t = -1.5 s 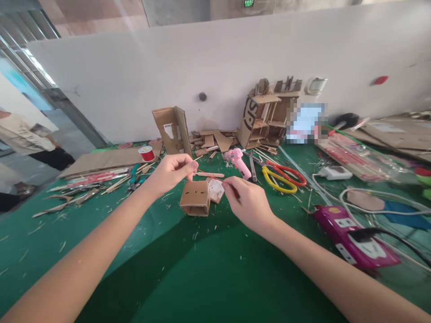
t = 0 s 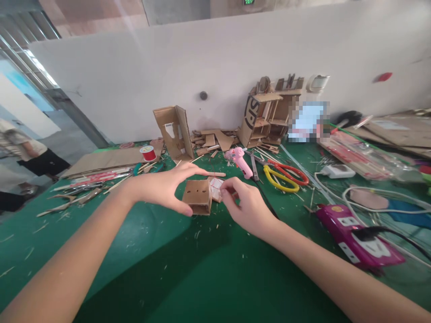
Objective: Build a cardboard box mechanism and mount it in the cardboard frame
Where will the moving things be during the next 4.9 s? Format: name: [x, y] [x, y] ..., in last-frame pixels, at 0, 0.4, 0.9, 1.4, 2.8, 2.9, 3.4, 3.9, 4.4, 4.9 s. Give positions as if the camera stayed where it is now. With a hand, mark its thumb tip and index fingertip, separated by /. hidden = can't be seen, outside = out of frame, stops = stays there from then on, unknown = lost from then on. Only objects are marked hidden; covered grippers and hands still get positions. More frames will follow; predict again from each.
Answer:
small cardboard box: [197, 197] [198, 197] [203, 203] [203, 203] [203, 205] [203, 205] stops
left hand: [195, 212]/[213, 176] [198, 208]/[213, 187] [205, 214]/[222, 196] [204, 216]/[220, 198] [210, 209]/[221, 192] [210, 208]/[221, 191] [209, 209]/[220, 190] [207, 211]/[216, 195] [207, 209]/[215, 195] [211, 203]/[216, 196]
right hand: [224, 192]/[222, 194] [225, 186]/[223, 190] [222, 198]/[217, 201] [222, 202]/[217, 205] [225, 192]/[220, 194] [225, 192]/[221, 194] [225, 192]/[217, 193] [222, 194]/[216, 194] stops

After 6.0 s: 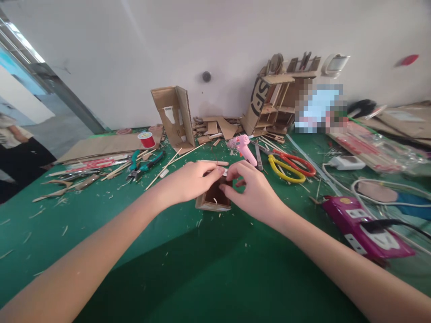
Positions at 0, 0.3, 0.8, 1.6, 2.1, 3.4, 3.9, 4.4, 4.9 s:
small cardboard box: [213, 196] [217, 196] [216, 196] [216, 198] [216, 198] [217, 196] [214, 196] [204, 199] [194, 203]
left hand: [224, 167]/[223, 179] [227, 169]/[223, 184] [229, 166]/[225, 181] [233, 169]/[218, 192] [232, 170]/[219, 191] [230, 179]/[228, 184] [224, 177]/[215, 192] unknown
right hand: [225, 186]/[229, 183] [222, 191]/[223, 178] [223, 183]/[219, 175] [222, 188]/[221, 190] [230, 184]/[226, 190] [231, 182]/[225, 185] [228, 185]/[221, 187] [248, 156]/[258, 165] [253, 160]/[257, 154]

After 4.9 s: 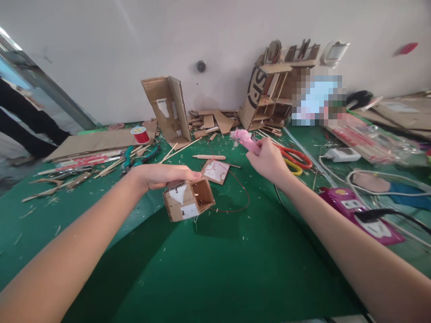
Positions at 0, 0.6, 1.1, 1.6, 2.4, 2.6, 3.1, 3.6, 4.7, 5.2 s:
piece of red string: [248, 201] [222, 205] [214, 208] [214, 207] hidden hidden hidden hidden hidden hidden
small cardboard box: [189, 198] [180, 186] [178, 192] stops
pink hot glue gun: [246, 141] [235, 173] [225, 186] [227, 188] [226, 191] stops
left hand: [204, 179]/[199, 193] [193, 165]/[193, 179] [200, 172]/[199, 182] [203, 175]/[199, 186] [201, 173]/[198, 186] stops
right hand: [250, 154]/[254, 148] [235, 183]/[238, 198] [223, 196]/[233, 213] [223, 199]/[235, 215] [223, 205]/[247, 217] [223, 204]/[248, 218] [223, 205]/[251, 221] [222, 205]/[247, 220] [222, 207]/[245, 221] [219, 207]/[243, 223]

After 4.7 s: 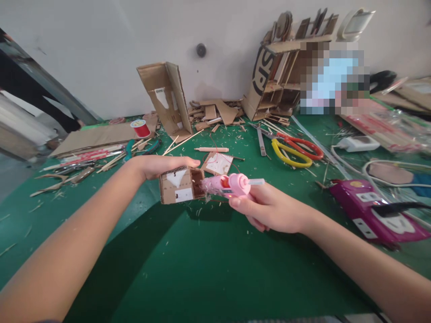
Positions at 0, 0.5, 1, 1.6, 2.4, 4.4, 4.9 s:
pink hot glue gun: [229, 186] [226, 187] [221, 181] [221, 178] [223, 179] [228, 176] [227, 179]
right hand: [225, 201]/[250, 215] [222, 201]/[248, 217] [216, 195]/[239, 215] [216, 192]/[229, 211] [219, 191]/[238, 213] [222, 186]/[247, 206] [223, 189]/[248, 208]

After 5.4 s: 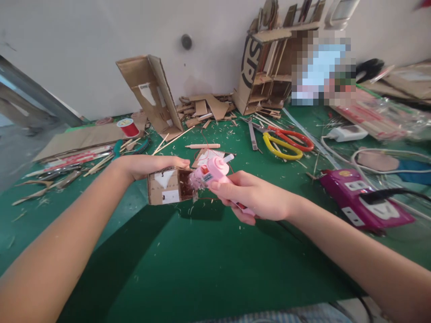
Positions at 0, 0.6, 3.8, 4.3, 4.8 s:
small cardboard box: [170, 186] [169, 186] hidden [171, 191] [171, 176]
pink hot glue gun: [212, 174] [212, 172] [211, 173] [214, 170] [246, 156]
right hand: [205, 185]/[231, 203] [205, 181]/[229, 200] [204, 192]/[227, 204] [207, 183]/[230, 201] [247, 172]/[255, 194]

